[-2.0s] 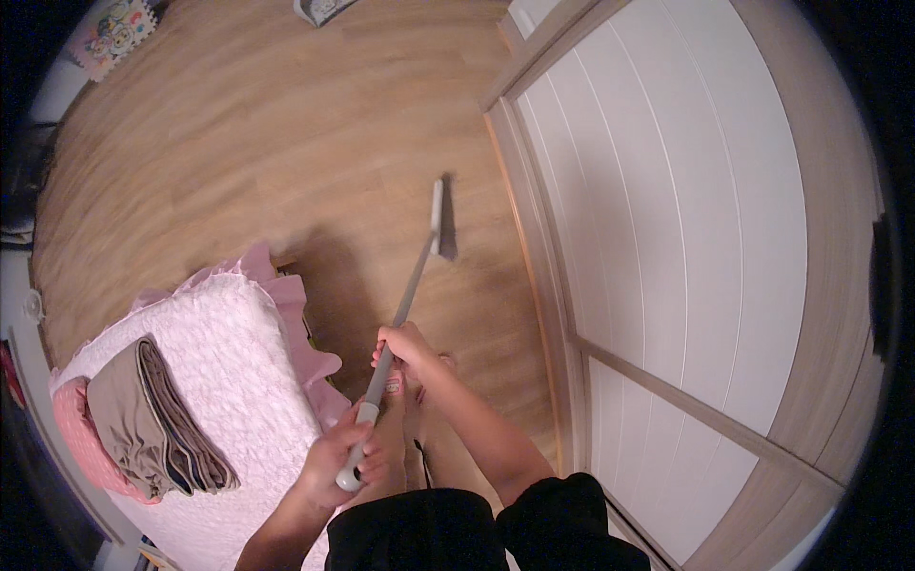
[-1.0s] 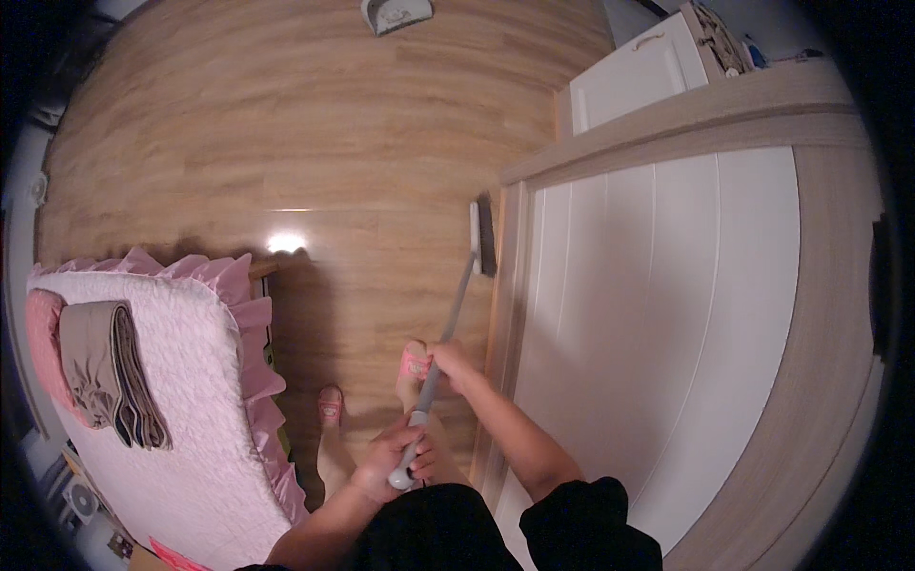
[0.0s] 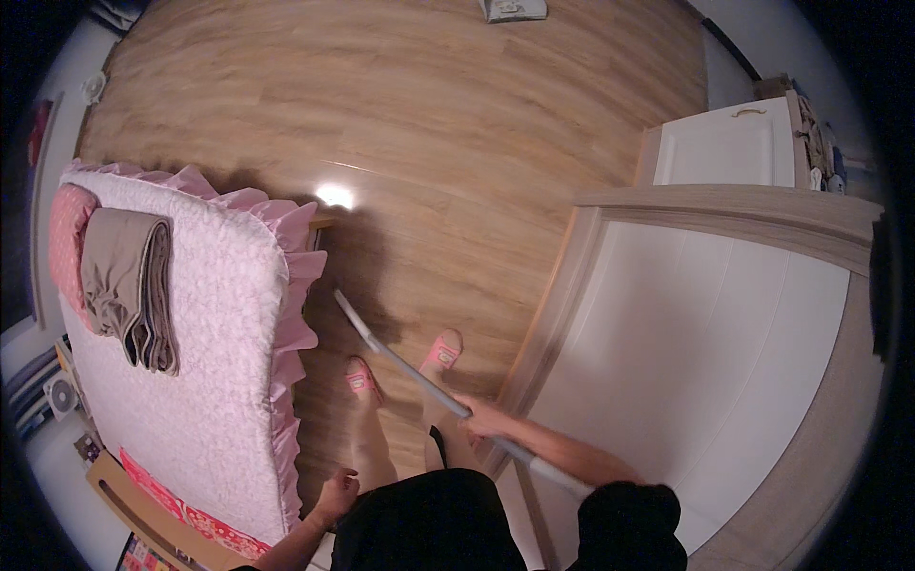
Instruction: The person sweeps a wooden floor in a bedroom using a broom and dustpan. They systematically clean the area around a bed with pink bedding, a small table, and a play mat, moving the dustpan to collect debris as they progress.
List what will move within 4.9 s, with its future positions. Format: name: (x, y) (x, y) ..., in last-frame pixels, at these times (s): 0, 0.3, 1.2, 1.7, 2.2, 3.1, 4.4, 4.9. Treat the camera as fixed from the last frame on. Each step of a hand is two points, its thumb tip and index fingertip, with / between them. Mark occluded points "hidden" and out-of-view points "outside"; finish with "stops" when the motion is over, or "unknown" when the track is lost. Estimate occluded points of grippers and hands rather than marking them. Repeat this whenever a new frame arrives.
gray long-handled broom: (360, 327) (406, 278) (310, 156) (347, 166) (394, 148) (365, 75) (386, 34) (350, 12)
left hand: (356, 483)/(354, 475) (359, 488)/(357, 479) (338, 424)/(334, 414) (325, 399)/(324, 396) (356, 396)/(353, 392) (388, 317)/(374, 301) (330, 297)/(329, 294) (363, 263)/(358, 262)
right hand: (461, 423)/(453, 406) (508, 354)/(499, 333) (384, 247)/(382, 227) (457, 270)/(454, 248) (541, 243)/(523, 222) (504, 140)/(493, 139) (459, 84)/(466, 85) (409, 65)/(409, 64)

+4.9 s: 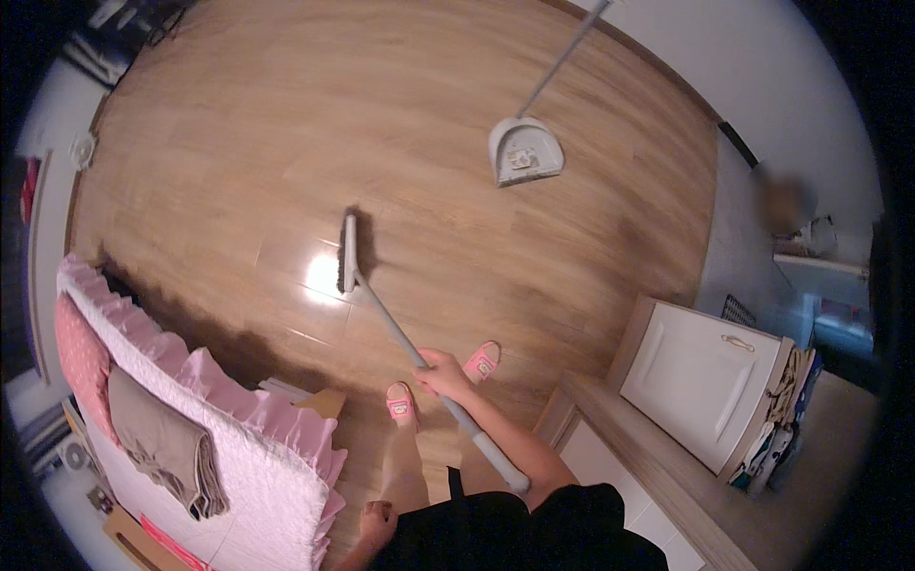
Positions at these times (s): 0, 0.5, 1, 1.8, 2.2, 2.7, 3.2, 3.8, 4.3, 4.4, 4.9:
gray long-handled broom: (350, 258) (558, 263) (535, 283) (637, 196) (583, 284) (598, 296) (621, 337) (597, 367) (569, 365) (568, 327) (594, 343)
gray long-handled dustpan: (525, 150) (525, 150) (525, 150) (528, 147) (541, 158) (542, 176) (524, 210) (547, 221) (542, 248) (541, 245) (547, 232)
left hand: (394, 512)/(389, 507) (404, 482)/(400, 477) (404, 357)/(404, 352) (575, 23)/(572, 22) (592, 63)/(583, 61) (624, 49)/(611, 47) (606, 111)/(600, 108) (622, 147)/(620, 144) (615, 196)/(611, 193) (609, 190)/(607, 187) (606, 159)/(598, 156)
right hand: (421, 370)/(419, 349) (584, 388)/(585, 373) (578, 397)/(571, 377) (577, 250)/(573, 248) (485, 333)/(484, 335) (474, 335)/(480, 334) (496, 358)/(499, 361) (468, 374)/(470, 378) (454, 319)/(472, 334) (448, 279)/(465, 299) (462, 323)/(484, 336)

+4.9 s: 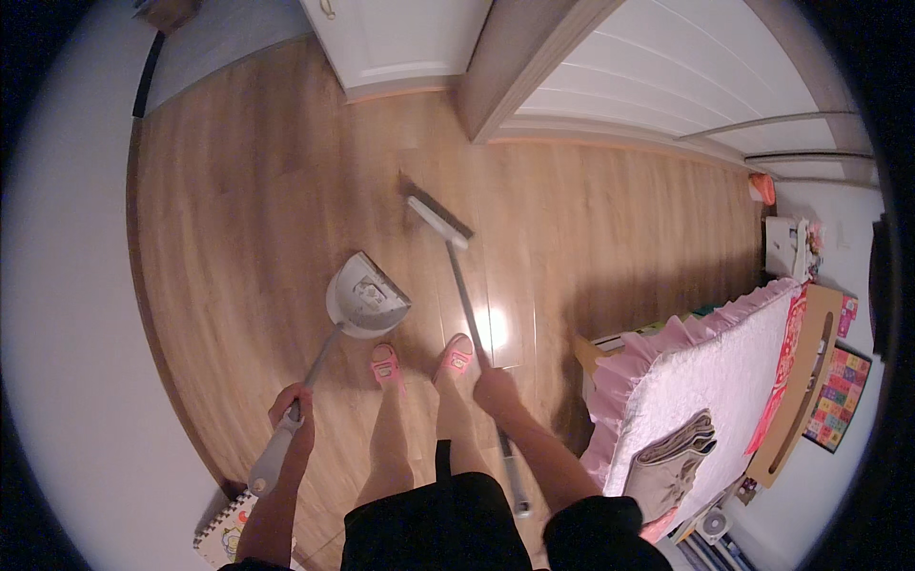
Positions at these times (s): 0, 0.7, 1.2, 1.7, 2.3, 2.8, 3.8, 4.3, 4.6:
gray long-handled broom: (439, 223) (381, 232) (354, 265) (383, 268) (452, 314) (477, 309) (479, 319) (506, 318) (504, 322)
left hand: (303, 392)/(304, 391) (294, 402)/(298, 401) (295, 422)/(284, 416) (449, 388)/(453, 380) (460, 415)/(464, 411) (338, 325)/(337, 323) (406, 325)/(402, 321) (384, 332)/(398, 333) (405, 327)/(417, 331)
right hand: (478, 383)/(482, 352) (430, 372)/(429, 355) (496, 460)/(491, 451) (534, 514)/(529, 503) (524, 461)/(530, 453) (558, 460)/(561, 453) (577, 468)/(560, 468) (599, 464)/(579, 464) (601, 465)/(581, 466)

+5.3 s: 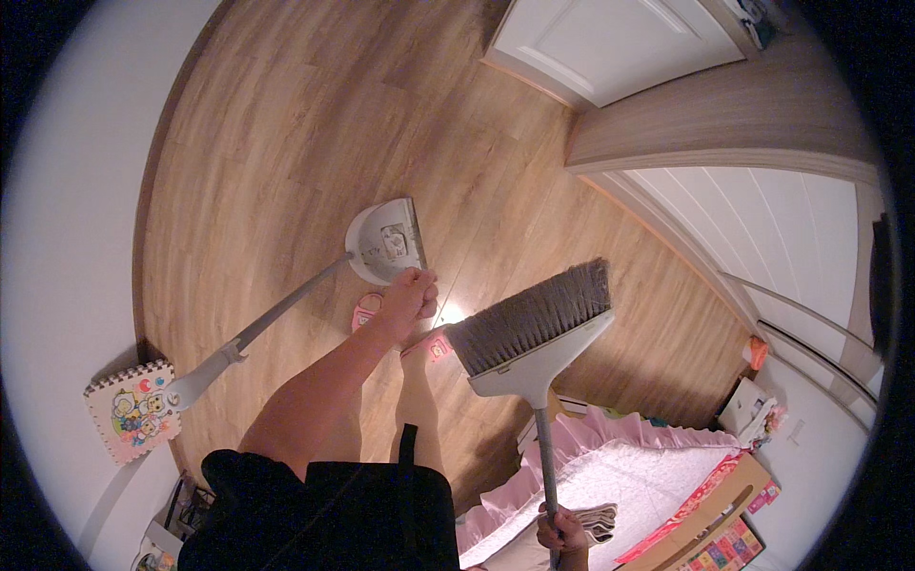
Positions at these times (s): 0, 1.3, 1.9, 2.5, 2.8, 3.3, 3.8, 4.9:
gray long-handled broom: (538, 351) (578, 353) (561, 351) (575, 341) (604, 335) (519, 182) (471, 172) (495, 232)
left hand: (431, 274)/(433, 283) (496, 317)/(490, 324) (456, 276)/(453, 293) (404, 259)/(405, 281) (349, 274)/(352, 288) (387, 243)/(388, 235) (377, 243)/(381, 238) (424, 230)/(432, 227)
right hand: (562, 514)/(542, 508) (591, 508)/(570, 506) (579, 509)/(558, 506) (584, 496)/(566, 493) (585, 484)/(570, 476) (514, 314)/(509, 309) (491, 299)/(487, 293) (506, 361)/(510, 355)

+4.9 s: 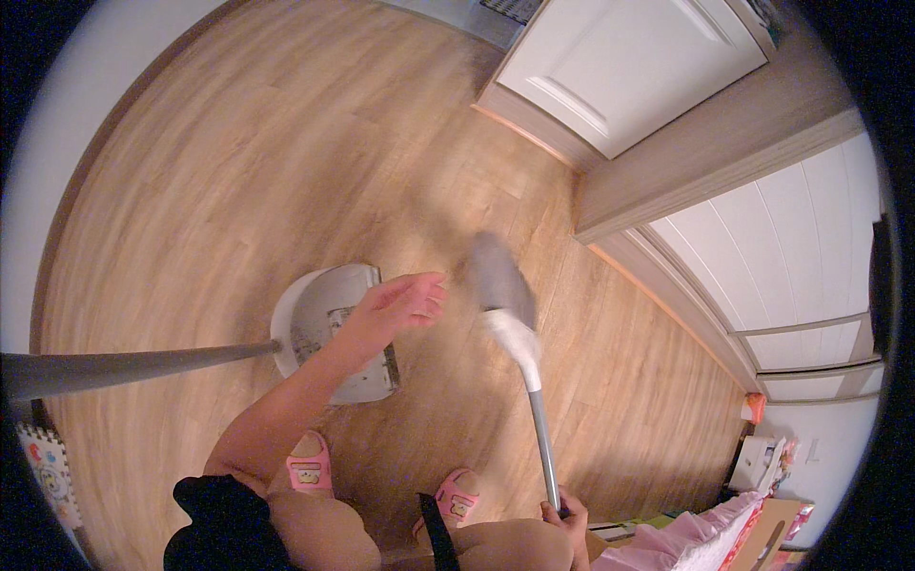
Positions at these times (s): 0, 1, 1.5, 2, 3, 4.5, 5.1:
gray long-handled broom: (508, 317) (512, 364) (511, 369) hidden hidden hidden hidden
left hand: (425, 288)/(435, 289) (417, 313)/(421, 303) (426, 270)/(436, 284) (326, 227)/(331, 235) (356, 206)/(355, 220) (412, 319)/(413, 332) (386, 289)/(388, 298)

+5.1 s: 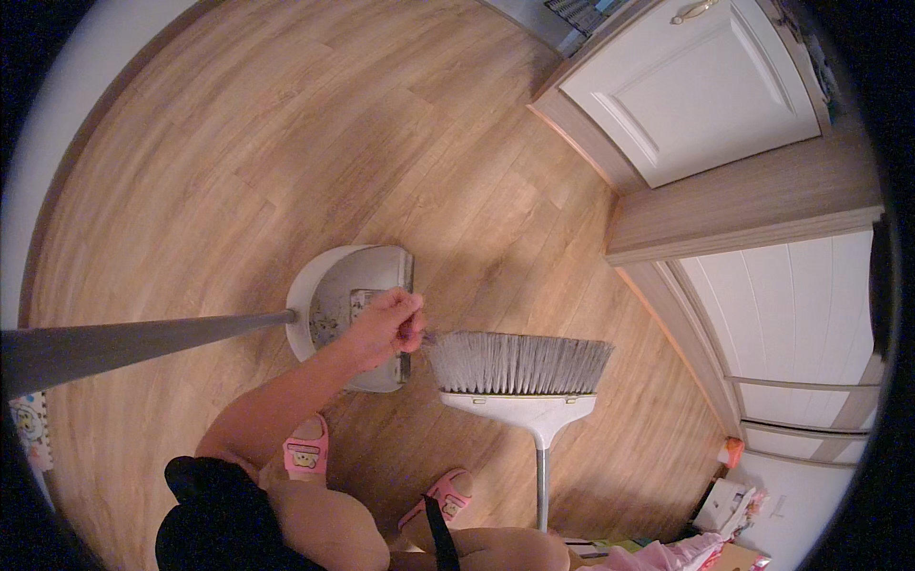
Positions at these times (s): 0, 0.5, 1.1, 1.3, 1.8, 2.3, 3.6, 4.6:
left hand: (418, 296)/(418, 306) (344, 311)/(344, 302) (440, 341)/(442, 332) (421, 314)/(420, 310) (432, 329)/(438, 317) (538, 330)/(531, 312) (383, 268)/(386, 262) (617, 362)/(618, 351)

